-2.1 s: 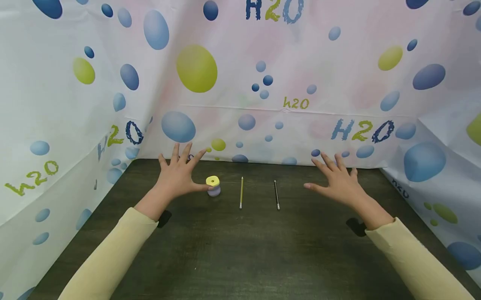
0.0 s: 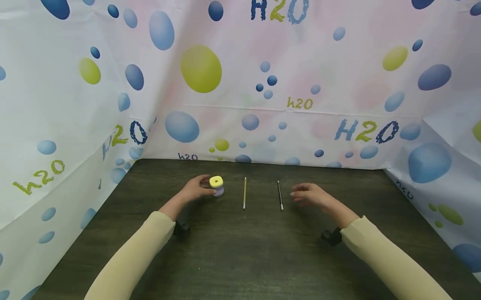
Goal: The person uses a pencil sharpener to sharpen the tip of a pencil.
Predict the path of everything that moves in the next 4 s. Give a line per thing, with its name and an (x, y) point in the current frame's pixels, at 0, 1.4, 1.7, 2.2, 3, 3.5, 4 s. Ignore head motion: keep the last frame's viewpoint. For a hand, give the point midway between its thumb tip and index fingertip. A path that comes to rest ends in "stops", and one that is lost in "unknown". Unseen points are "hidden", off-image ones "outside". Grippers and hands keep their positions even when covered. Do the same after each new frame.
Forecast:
right hand: (293, 192) (282, 198) (280, 199) (280, 199) (280, 200) (281, 199) (283, 196)

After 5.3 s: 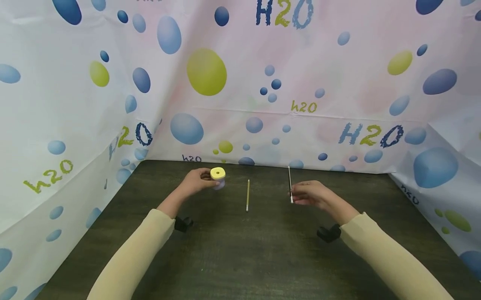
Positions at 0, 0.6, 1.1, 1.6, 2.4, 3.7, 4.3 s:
purple and yellow pencil sharpener: (218, 178) (219, 176) (224, 178) (229, 183) (239, 190) (244, 201) (249, 210)
black pencil: (290, 184) (292, 181) (296, 180) (297, 183) (289, 193) (281, 209) (281, 209)
left hand: (215, 177) (216, 176) (221, 180) (227, 183) (238, 190) (247, 202) (254, 213)
right hand: (291, 188) (292, 187) (296, 187) (299, 190) (290, 198) (280, 212) (274, 211)

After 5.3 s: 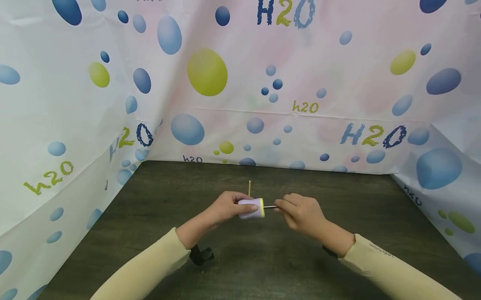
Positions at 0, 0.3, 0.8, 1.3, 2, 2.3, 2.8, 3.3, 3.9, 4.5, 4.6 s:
black pencil: (283, 206) (285, 205) (282, 200) (282, 201) (284, 204) (286, 204) (285, 199) (286, 204) (284, 198) (290, 213) (290, 213)
left hand: (254, 205) (258, 208) (254, 202) (261, 211) (255, 204) (260, 206) (259, 202) (261, 205) (258, 199) (264, 212) (264, 212)

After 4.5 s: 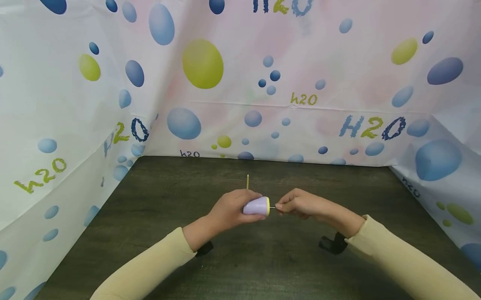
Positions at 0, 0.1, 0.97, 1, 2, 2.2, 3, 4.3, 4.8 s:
right hand: (276, 211) (276, 211) (275, 209) (276, 209) (280, 208) (283, 214) (274, 201) (272, 203) (271, 213)

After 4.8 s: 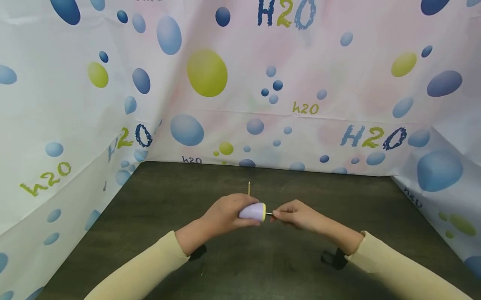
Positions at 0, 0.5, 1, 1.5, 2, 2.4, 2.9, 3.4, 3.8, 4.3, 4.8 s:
black pencil: (283, 216) (285, 215) (285, 213) (282, 204) (286, 213) (283, 202) (286, 208) (285, 207) (286, 210) stops
left hand: (258, 214) (257, 212) (261, 215) (257, 204) (261, 213) (259, 204) (262, 208) (260, 206) (262, 210) (262, 211) (260, 207)
right hand: (272, 220) (277, 212) (275, 222) (276, 208) (277, 218) (274, 208) (273, 211) (271, 209) (276, 211) (273, 216) (274, 210)

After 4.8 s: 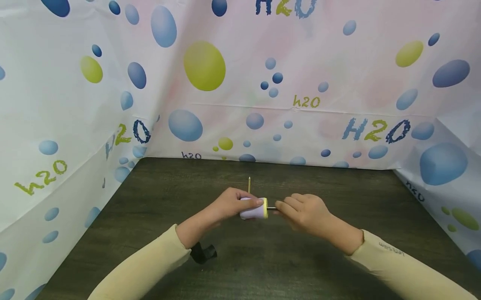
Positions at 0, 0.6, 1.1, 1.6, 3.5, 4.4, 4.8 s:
left hand: (260, 204) (263, 208) (264, 206) (259, 204) (264, 212) (262, 207) (262, 214)

